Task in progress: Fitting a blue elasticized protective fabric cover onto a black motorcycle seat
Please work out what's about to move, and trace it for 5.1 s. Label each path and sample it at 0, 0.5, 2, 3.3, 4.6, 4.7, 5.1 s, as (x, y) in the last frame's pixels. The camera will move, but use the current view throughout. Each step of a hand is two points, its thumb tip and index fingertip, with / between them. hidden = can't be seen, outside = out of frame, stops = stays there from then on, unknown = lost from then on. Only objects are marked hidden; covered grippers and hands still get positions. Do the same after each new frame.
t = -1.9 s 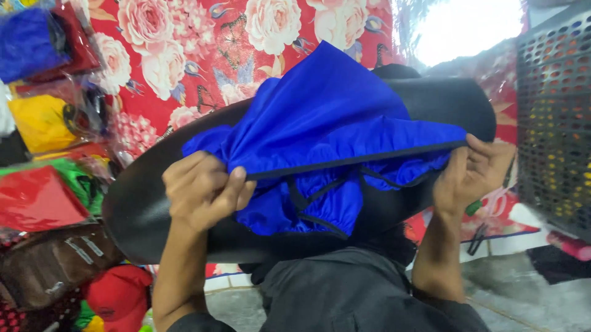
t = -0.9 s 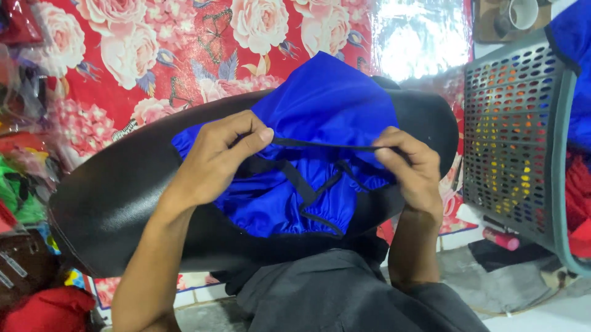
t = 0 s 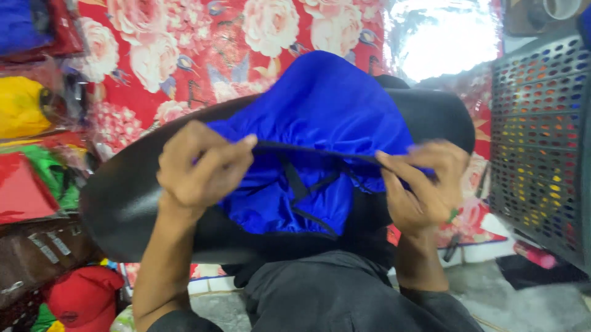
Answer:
blue elasticized seat cover: (309, 145) (295, 144) (303, 141) (295, 141) (286, 140) (280, 140) (281, 147)
left hand: (245, 132)/(249, 146) (295, 186)/(278, 168) (274, 155)/(285, 141) (264, 159)/(283, 138) (225, 120)/(216, 129) (222, 119)/(216, 119) (243, 128)/(238, 142)
right hand: (378, 152)/(378, 157) (340, 172)/(347, 183) (358, 164)/(361, 149) (389, 158)/(394, 176) (414, 123)/(417, 125) (395, 129)/(398, 124) (369, 152)/(369, 161)

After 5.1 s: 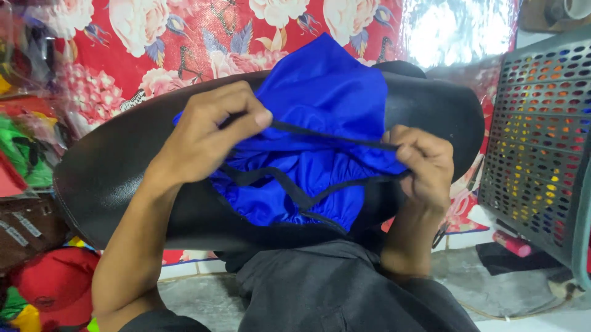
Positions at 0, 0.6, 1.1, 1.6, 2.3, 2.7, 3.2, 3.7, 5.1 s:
blue elasticized seat cover: (307, 138) (324, 136) (338, 134) (324, 147) (289, 137) (347, 132) (333, 134) (313, 141) (319, 122)
left hand: (268, 116)/(259, 131) (279, 135)/(281, 125) (185, 110)/(199, 116) (268, 169)/(265, 137) (208, 110)/(203, 114) (204, 127)/(202, 139) (277, 164)/(285, 140) (251, 108)/(245, 128) (213, 141)/(193, 124)
right hand: (402, 151)/(396, 158) (380, 168)/(377, 152) (458, 147)/(472, 157) (427, 119)/(460, 131) (350, 153)/(346, 159) (488, 126)/(486, 151) (418, 139)/(426, 141) (406, 132)/(400, 154) (362, 166)/(363, 164)

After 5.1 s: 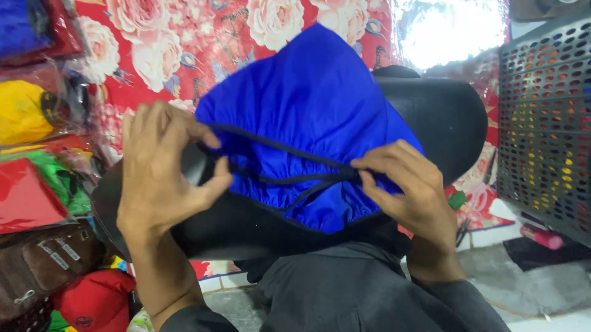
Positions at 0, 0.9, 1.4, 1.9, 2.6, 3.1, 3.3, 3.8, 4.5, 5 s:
blue elasticized seat cover: (312, 131) (316, 143) (323, 142) (309, 147) (296, 149) (311, 150) (321, 142) (306, 144) (293, 155) (322, 140)
left hand: (222, 158)/(203, 144) (292, 144)/(292, 147) (292, 140)/(296, 145) (299, 168)/(301, 169) (289, 164)/(289, 170) (285, 137)/(287, 144) (297, 142)/(299, 144) (291, 143)/(287, 141) (274, 147)/(266, 150) (273, 124)/(284, 127)
right hand: (357, 167)/(356, 165) (413, 143)/(381, 154) (389, 155)/(359, 157) (371, 154)/(355, 149) (347, 163)/(350, 163) (367, 188)/(357, 192) (376, 167)/(367, 163) (364, 158)/(343, 171) (364, 187)/(365, 124) (390, 158)/(397, 169)

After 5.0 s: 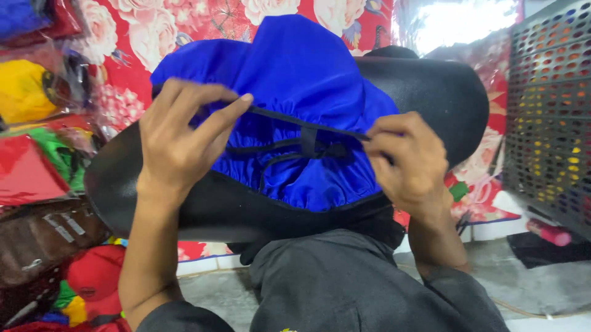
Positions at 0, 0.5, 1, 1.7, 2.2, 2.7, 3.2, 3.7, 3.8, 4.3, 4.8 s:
blue elasticized seat cover: (291, 113) (315, 113) (323, 108) (273, 156) (258, 150) (267, 149) (284, 147) (294, 149) (290, 145) (275, 149) (285, 142)
left hand: (239, 94)/(248, 97) (286, 155)/(276, 139) (287, 127)/(282, 117) (257, 179)/(260, 187) (236, 160)/(240, 174) (235, 155)/(226, 174) (266, 153)/(262, 167) (274, 165)/(271, 163) (289, 178)/(290, 162) (292, 207)/(251, 184) (260, 107)/(266, 112)
right hand: (365, 135)/(370, 145) (376, 126)/(378, 142) (385, 134)/(382, 138) (375, 134)/(363, 139) (364, 112)/(364, 129) (420, 96)/(413, 105) (372, 162)/(361, 153) (385, 132)/(377, 128) (380, 142)/(376, 129) (365, 128)/(368, 142) (349, 132)/(351, 136)

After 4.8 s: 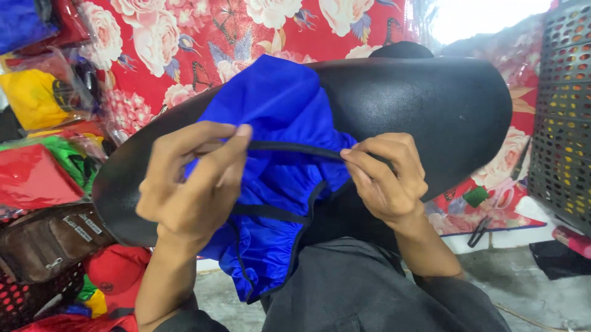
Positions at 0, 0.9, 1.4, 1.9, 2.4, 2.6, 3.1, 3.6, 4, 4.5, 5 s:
blue elasticized seat cover: (272, 161) (286, 156) (268, 165) (274, 160) (286, 154) (288, 155) (318, 145) (299, 158) (274, 166) (275, 165) (273, 170)
left hand: (242, 126)/(247, 134) (224, 177)/(226, 182) (244, 169)/(246, 167) (213, 127)/(222, 148) (192, 154)/(217, 157) (253, 176)/(257, 161) (318, 135)/(315, 140) (225, 146)/(229, 154) (177, 151)/(173, 165) (244, 166)/(244, 160) (213, 145)/(215, 154)
right hand: (345, 144)/(347, 151) (443, 121)/(436, 124) (353, 179)/(347, 164) (399, 102)/(394, 117) (395, 125)/(390, 136) (406, 150)/(423, 166) (369, 153)/(407, 152) (403, 130)/(410, 147) (423, 131)/(431, 150) (361, 163)/(360, 150) (420, 119)/(418, 125)

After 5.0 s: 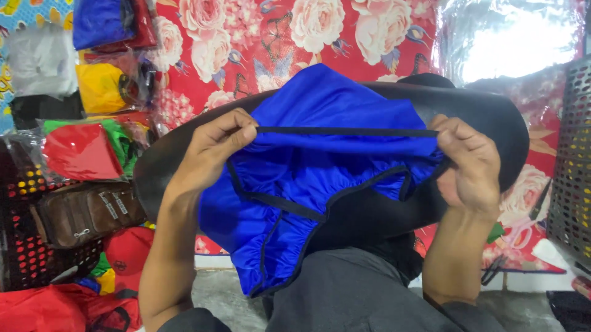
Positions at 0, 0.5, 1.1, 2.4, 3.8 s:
blue elasticized seat cover: (300, 161) (312, 161) (302, 149) (311, 152) (370, 146)
left hand: (253, 129)/(253, 139) (302, 153)/(296, 134) (321, 162)/(308, 148) (282, 140)/(279, 140) (289, 240)/(264, 212)
right hand: (442, 135)/(439, 141) (392, 144)/(390, 143) (395, 140)/(386, 157) (447, 132)/(452, 143) (543, 142)/(518, 134)

